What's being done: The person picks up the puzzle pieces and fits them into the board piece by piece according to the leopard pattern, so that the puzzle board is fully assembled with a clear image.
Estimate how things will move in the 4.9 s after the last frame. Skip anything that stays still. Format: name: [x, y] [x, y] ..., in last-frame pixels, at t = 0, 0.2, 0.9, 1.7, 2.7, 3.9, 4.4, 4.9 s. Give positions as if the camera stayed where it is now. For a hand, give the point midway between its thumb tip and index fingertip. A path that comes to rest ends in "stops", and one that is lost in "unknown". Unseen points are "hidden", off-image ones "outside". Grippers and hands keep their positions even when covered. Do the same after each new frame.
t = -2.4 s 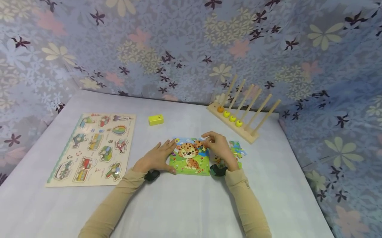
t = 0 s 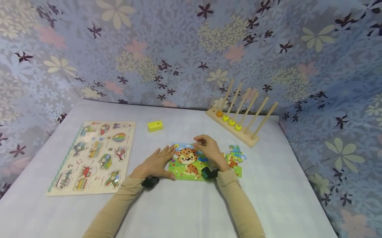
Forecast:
sky and foliage corner puzzle piece: [234, 149] [233, 148] [231, 146] [199, 148] stops
blue corner puzzle piece with yellow bee: [240, 157] [240, 157] [240, 157] [240, 157] [240, 157] [237, 157] [227, 147] [198, 143]
right hand: [199, 141] [225, 138] [231, 142] [204, 144] [201, 147] [240, 156] [229, 147] [203, 141]

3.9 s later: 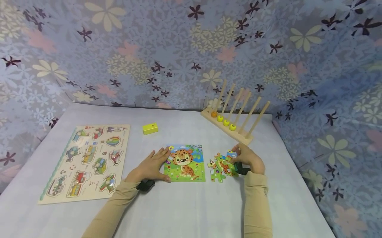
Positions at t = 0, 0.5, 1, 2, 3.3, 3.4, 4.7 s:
blue corner puzzle piece with yellow bee: [232, 156] [222, 146] [193, 144] [175, 149] stops
blue and green edge puzzle piece: hidden hidden hidden [212, 158] [212, 158] [212, 158] [219, 144]
right hand: [236, 156] [225, 147] [199, 141] [181, 148] [220, 152] [218, 154] [218, 142]

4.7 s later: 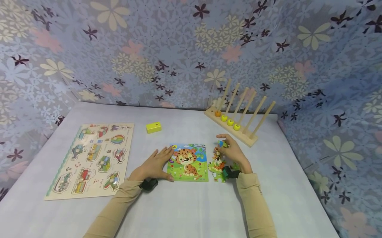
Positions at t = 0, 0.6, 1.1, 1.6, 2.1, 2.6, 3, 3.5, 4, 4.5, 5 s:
blue and green edge puzzle piece: [223, 143] [204, 152] [201, 154] [200, 154] [201, 160] stops
leopard body puzzle piece: [221, 165] hidden hidden hidden hidden [220, 161] [219, 153] [203, 158] [191, 167] [189, 171] [189, 173]
right hand: [222, 142] [208, 151] [203, 157] [204, 158] [212, 150] [220, 161] [220, 153] [202, 157] [191, 167] [190, 170] [204, 157]

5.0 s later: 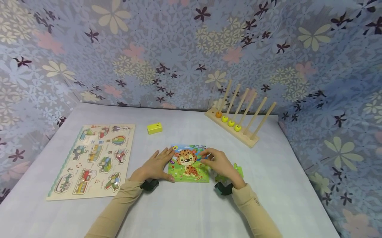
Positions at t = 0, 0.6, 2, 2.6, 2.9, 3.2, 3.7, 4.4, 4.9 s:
leopard face puzzle piece: [219, 159] [219, 159] [187, 159] [187, 160] stops
right hand: [204, 158] [223, 159] [195, 157] [195, 159] [196, 159] [194, 157] [192, 159] [193, 157] [221, 158]

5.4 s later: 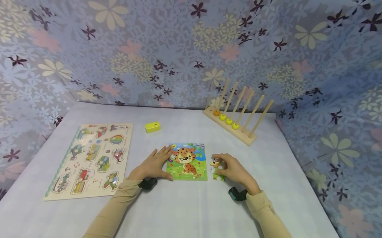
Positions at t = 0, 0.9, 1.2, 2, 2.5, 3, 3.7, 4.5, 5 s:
leopard cheek and butterfly puzzle piece: [215, 163] [182, 156] [179, 158] [176, 159] stops
green grass corner puzzle piece: [218, 176] [218, 176] [218, 176] [218, 176] [218, 176] [220, 175] [196, 154] [175, 170] [174, 172]
right hand: [218, 163] [194, 154] [186, 155] [185, 156] [218, 151] [224, 172] [205, 158] [182, 166] [183, 168]

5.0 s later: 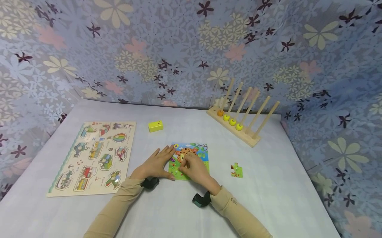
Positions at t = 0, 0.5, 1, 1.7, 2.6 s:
green corner puzzle piece with leopard tail: [237, 171] [237, 171] [237, 171] [229, 160] [205, 171]
right hand: [186, 168] [202, 153] [243, 159] [230, 157] [206, 165]

